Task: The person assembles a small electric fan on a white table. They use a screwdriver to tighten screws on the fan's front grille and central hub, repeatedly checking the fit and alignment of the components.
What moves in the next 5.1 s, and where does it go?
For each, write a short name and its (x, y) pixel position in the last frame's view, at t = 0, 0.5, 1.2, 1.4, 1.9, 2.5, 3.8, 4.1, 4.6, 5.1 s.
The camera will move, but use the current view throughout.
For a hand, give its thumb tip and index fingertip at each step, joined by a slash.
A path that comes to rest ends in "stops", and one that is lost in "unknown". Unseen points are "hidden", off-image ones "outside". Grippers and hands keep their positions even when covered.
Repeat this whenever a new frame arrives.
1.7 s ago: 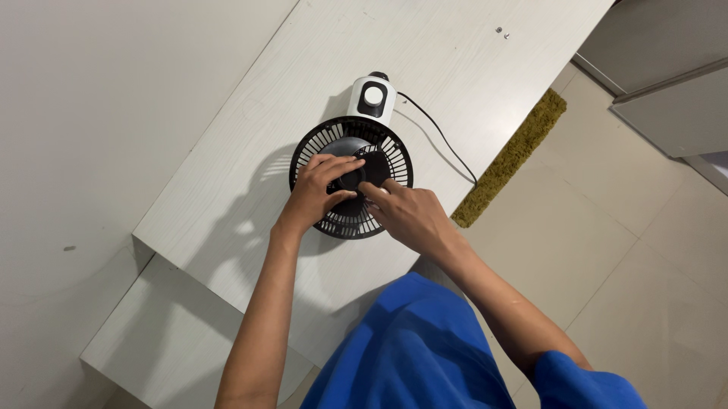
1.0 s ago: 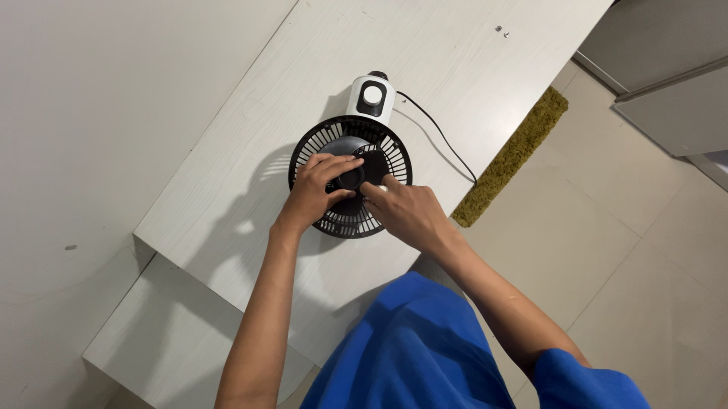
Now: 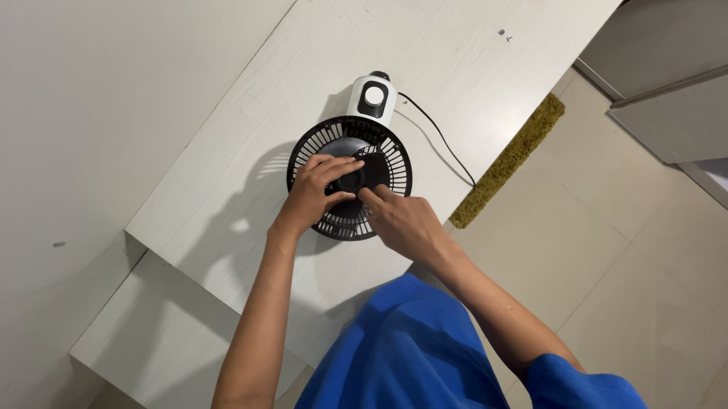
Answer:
right hand: (371, 216)/(369, 199) (379, 215)/(373, 201) (370, 212)/(374, 194) (372, 211)/(370, 183) (363, 207)/(367, 188) (367, 207)/(367, 187) (371, 209)/(359, 190) (363, 210)/(353, 194) (369, 211)/(360, 192) (374, 209)/(358, 188)

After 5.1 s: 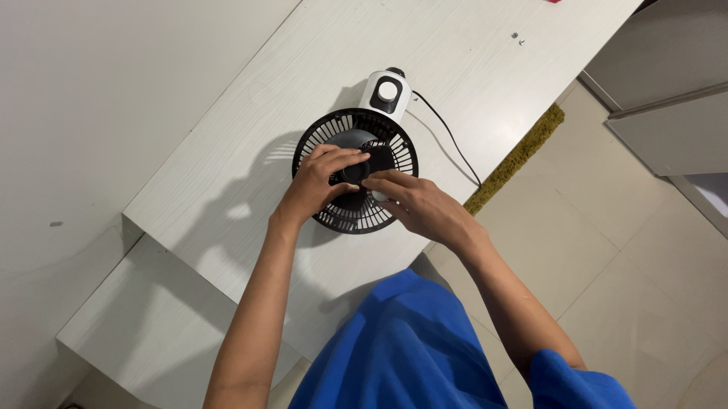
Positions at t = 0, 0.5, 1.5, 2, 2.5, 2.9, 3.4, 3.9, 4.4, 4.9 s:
long screwdriver with red and white striped handle: (374, 193) (376, 191) (375, 194) (374, 191) (373, 191) (376, 190) (376, 189) (375, 190) (379, 185) (392, 190)
right hand: (378, 204)/(364, 182) (371, 206)/(369, 182) (373, 209)/(373, 174) (374, 207)/(379, 183) (377, 205)/(373, 182) (374, 205)/(377, 176) (375, 205)/(380, 182) (363, 196)/(395, 190) (364, 188)/(400, 194) (387, 192)/(412, 189)

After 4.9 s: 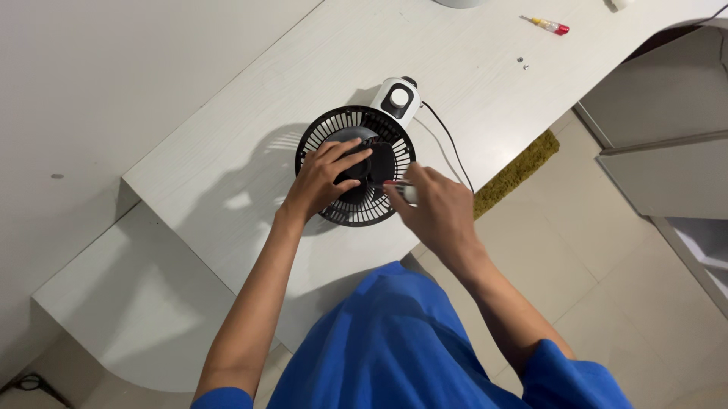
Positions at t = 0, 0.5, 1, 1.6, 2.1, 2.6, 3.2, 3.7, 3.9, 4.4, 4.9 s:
small black and white fan with open grille: (359, 159) (358, 164) (353, 162) (358, 170) (362, 181) (368, 189) (365, 166) stops
long screwdriver with red and white striped handle: (390, 185) (446, 229) (403, 188) (404, 171) (400, 138) (420, 128) (471, 125) (470, 128) (468, 127) (484, 137) (471, 182)
small silver screw: (422, 107) (422, 107) (422, 107) (422, 107) (422, 107) hidden hidden hidden (444, 107) (455, 98) (434, 139)
left hand: (358, 187)/(368, 152) (341, 211)/(334, 184) (364, 237)/(361, 225) (393, 230)/(391, 226) (428, 200)/(425, 201) (446, 192)/(436, 183) (421, 120)/(419, 118) (418, 123)/(417, 122) (437, 114)/(437, 117) (444, 107)/(446, 107) (424, 140)/(428, 139)
right hand: (385, 187)/(409, 187) (475, 247)/(476, 240) (400, 214)/(408, 203) (405, 195)/(414, 176) (415, 160)/(413, 142) (432, 150)/(432, 139) (475, 142)/(476, 138) (476, 148)/(477, 138) (474, 148)/(474, 137) (494, 153)/(489, 147) (481, 199)/(477, 189)

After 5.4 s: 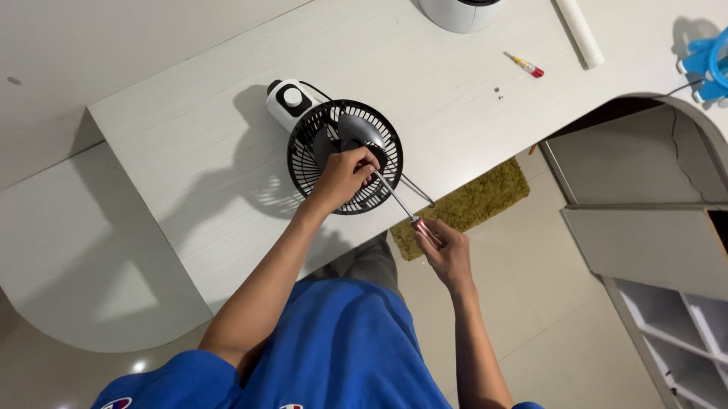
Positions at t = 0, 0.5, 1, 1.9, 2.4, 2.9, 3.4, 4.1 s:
long screwdriver with red and white striped handle: (411, 216) (394, 229) (396, 232) (390, 246) (383, 228) (376, 217) (375, 212) (372, 206)
small silver screw: (374, 169) (371, 176) (372, 177) (363, 197) (359, 186) hidden hidden hidden
left hand: (373, 168)/(376, 166) (368, 175)/(371, 173) (356, 161)/(362, 152) (368, 157)/(369, 146) (372, 148)/(373, 138) stops
right hand: (418, 233)/(422, 222) (398, 248)/(396, 242) (399, 251)/(397, 244) (395, 266)/(397, 257) (390, 249)/(393, 240) (382, 231)/(387, 227) (381, 227)/(385, 223) (375, 218)/(382, 213)

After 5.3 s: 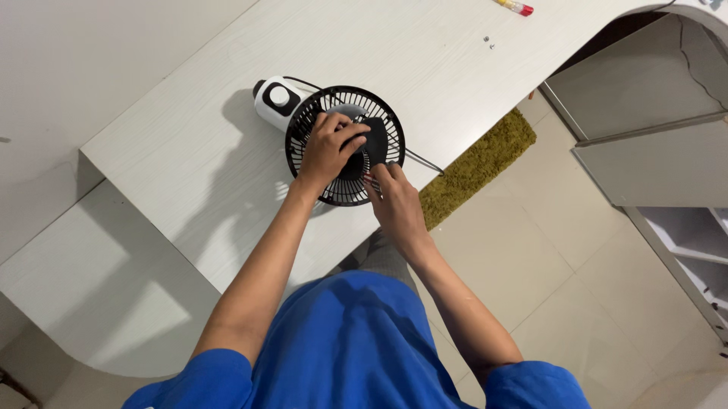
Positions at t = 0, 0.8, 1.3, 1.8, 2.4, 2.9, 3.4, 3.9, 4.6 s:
left hand: (366, 139)/(368, 130) (367, 162)/(364, 132) (363, 160)/(366, 137) (361, 161)/(368, 140) stops
right hand: (365, 185)/(374, 177) (372, 181)/(377, 156) (365, 174)/(369, 152) (366, 178)/(367, 155) (367, 181)/(367, 161) (370, 183)/(360, 156) (361, 184)/(353, 165) (368, 181)/(363, 162) (367, 186)/(360, 165)

